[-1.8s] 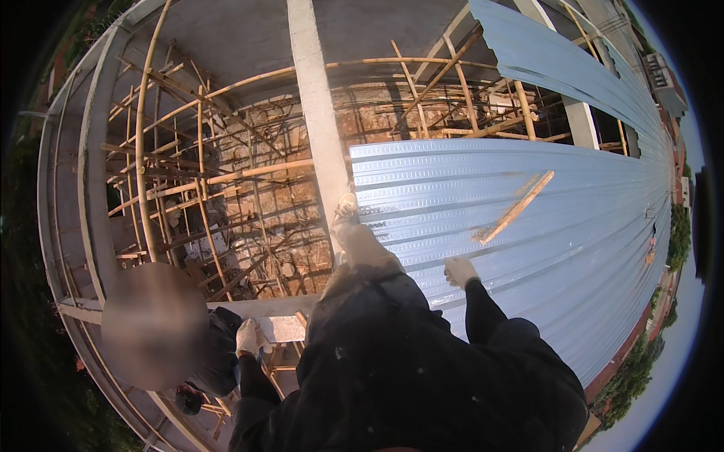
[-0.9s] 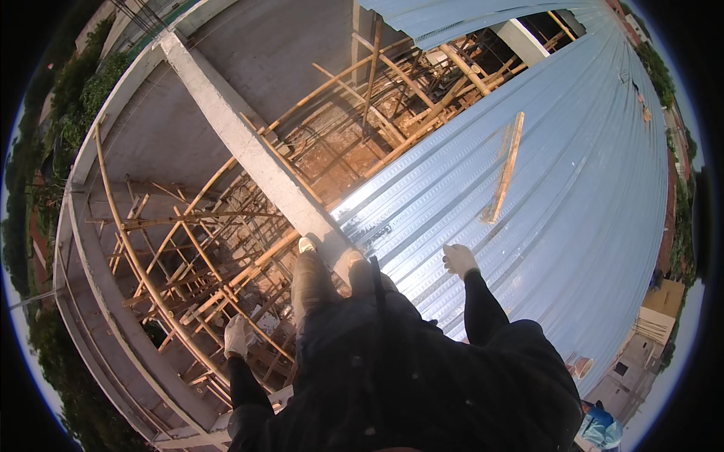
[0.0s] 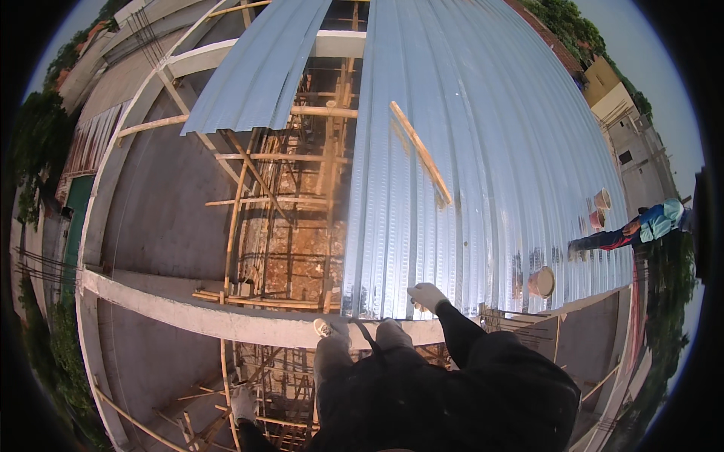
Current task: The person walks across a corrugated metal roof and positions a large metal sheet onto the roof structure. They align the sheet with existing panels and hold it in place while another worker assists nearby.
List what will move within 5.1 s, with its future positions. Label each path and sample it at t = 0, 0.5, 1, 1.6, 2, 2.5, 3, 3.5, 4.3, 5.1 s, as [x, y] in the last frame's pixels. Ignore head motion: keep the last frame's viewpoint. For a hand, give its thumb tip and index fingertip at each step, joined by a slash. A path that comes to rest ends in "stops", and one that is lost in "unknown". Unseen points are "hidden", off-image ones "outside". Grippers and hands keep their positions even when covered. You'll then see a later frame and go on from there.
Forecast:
left hand: [242, 390]/[244, 387] [247, 366]/[250, 365] [260, 328]/[259, 328] [240, 277]/[241, 277] [254, 285]/[254, 284] [278, 287]/[278, 287] [303, 286]/[301, 286] [333, 282]/[327, 277] [342, 267]/[336, 271] [343, 268]/[338, 269]
right hand: [408, 290]/[412, 298] [426, 303]/[426, 310] [448, 360]/[445, 366] [367, 414]/[365, 411] [371, 390]/[369, 393] [373, 392]/[368, 396] [354, 374]/[347, 378] [372, 331]/[367, 334] [377, 315]/[372, 313] [377, 312]/[374, 309]

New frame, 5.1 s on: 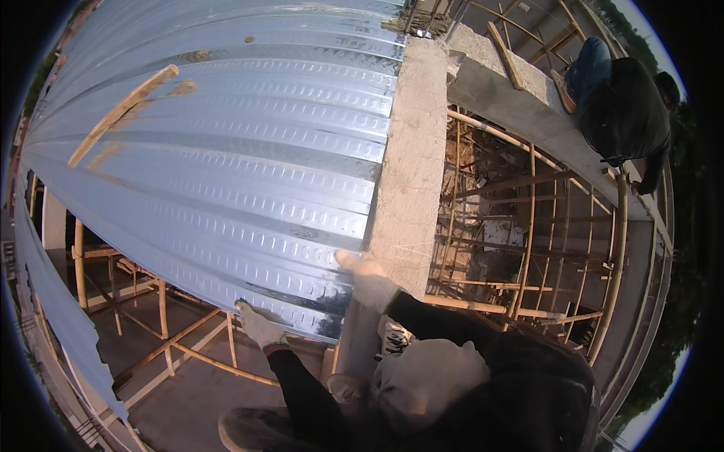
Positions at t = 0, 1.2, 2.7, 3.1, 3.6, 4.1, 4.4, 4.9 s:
left hand: [235, 302]/[246, 302] [234, 307]/[249, 303] [221, 315]/[233, 305] [222, 310]/[239, 305] [222, 303]/[235, 297] [177, 275]/[195, 276] [172, 279]/[189, 284] [166, 281]/[180, 280]
right hand: [337, 252]/[332, 253] [338, 256]/[330, 256] [344, 260]/[331, 257] [349, 259]/[343, 252] [331, 264]/[320, 249] [336, 260]/[325, 253] [332, 265]/[322, 258] [338, 270]/[326, 261]

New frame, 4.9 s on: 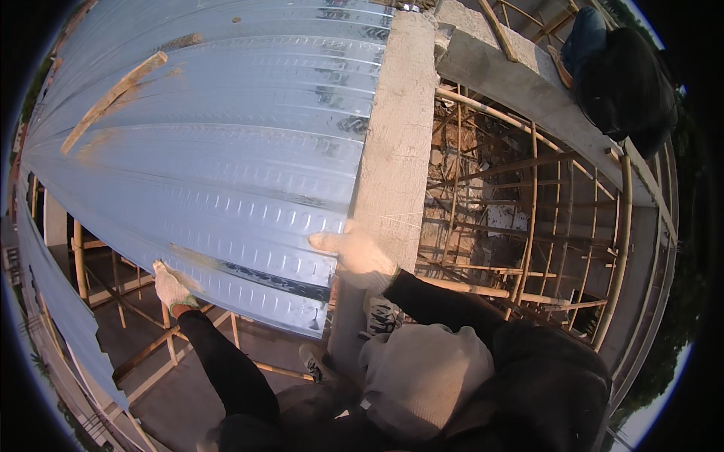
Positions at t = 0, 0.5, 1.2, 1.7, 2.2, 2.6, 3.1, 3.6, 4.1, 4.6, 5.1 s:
left hand: [154, 260]/[169, 259] [152, 263]/[166, 259] [155, 263]/[167, 260] [168, 264]/[182, 263] [168, 268]/[178, 265] [192, 265]/[202, 265] [193, 258]/[205, 261] [203, 245]/[216, 245] [202, 246]/[215, 248] [196, 259]/[205, 261] [196, 257]/[206, 259]
right hand: [314, 236]/[304, 229] [310, 238]/[300, 230] [321, 240]/[310, 229] [337, 242]/[328, 231] [340, 245]/[331, 234] [346, 246]/[350, 249] [344, 241]/[363, 249] [360, 238]/[364, 219] [352, 214]/[347, 223] [344, 219]/[338, 234] [342, 222]/[340, 239]

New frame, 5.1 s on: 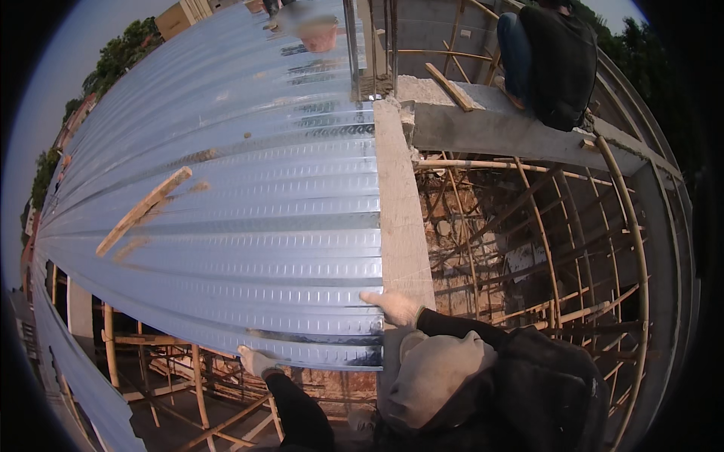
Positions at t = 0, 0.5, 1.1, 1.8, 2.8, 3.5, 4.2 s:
right hand: [363, 294]/[366, 311] [365, 297]/[362, 302] [360, 296]/[357, 301] [367, 297]/[361, 303] [387, 301]/[394, 313] [360, 227]/[367, 201] [367, 416]/[380, 401]

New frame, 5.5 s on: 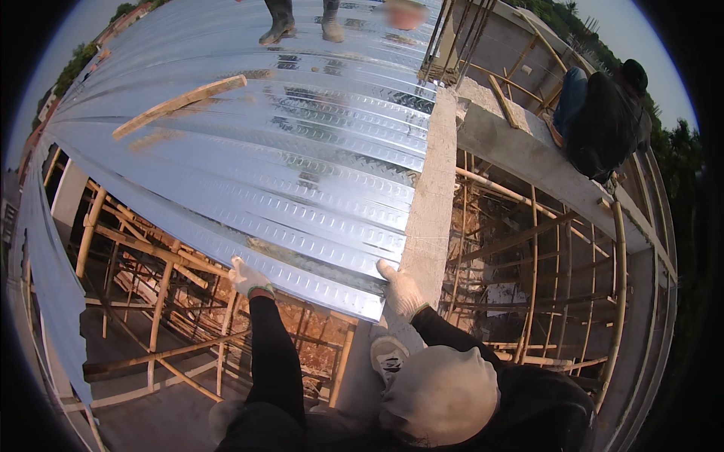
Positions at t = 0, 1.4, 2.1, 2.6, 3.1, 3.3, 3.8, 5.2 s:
left hand: [232, 258]/[239, 264] [235, 263]/[229, 262] [227, 258]/[236, 261] [227, 259]/[234, 266] [227, 259]/[234, 264] [223, 259]/[225, 260] [226, 263]/[222, 255] [234, 260]/[242, 268]

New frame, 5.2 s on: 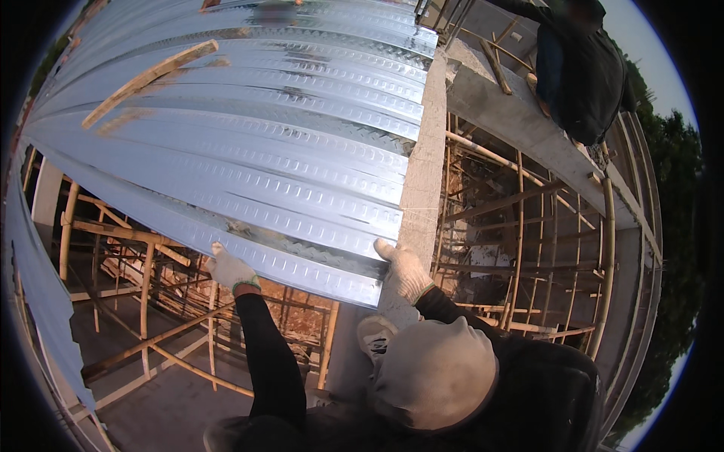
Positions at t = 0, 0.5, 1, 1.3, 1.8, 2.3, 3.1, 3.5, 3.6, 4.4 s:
left hand: [213, 243]/[222, 250] [218, 242]/[227, 251] [215, 245]/[222, 247] [215, 243]/[221, 251] [216, 240]/[221, 249] [215, 243]/[223, 248] [225, 243]/[239, 248] stops
right hand: [379, 242]/[371, 247] [379, 241]/[374, 247] [382, 232]/[378, 238] [380, 229]/[374, 231] [379, 228]/[372, 229] [378, 224]/[372, 232] [348, 217]/[359, 191] [349, 213]/[358, 192] [373, 206]/[387, 190] [387, 212]/[381, 225]

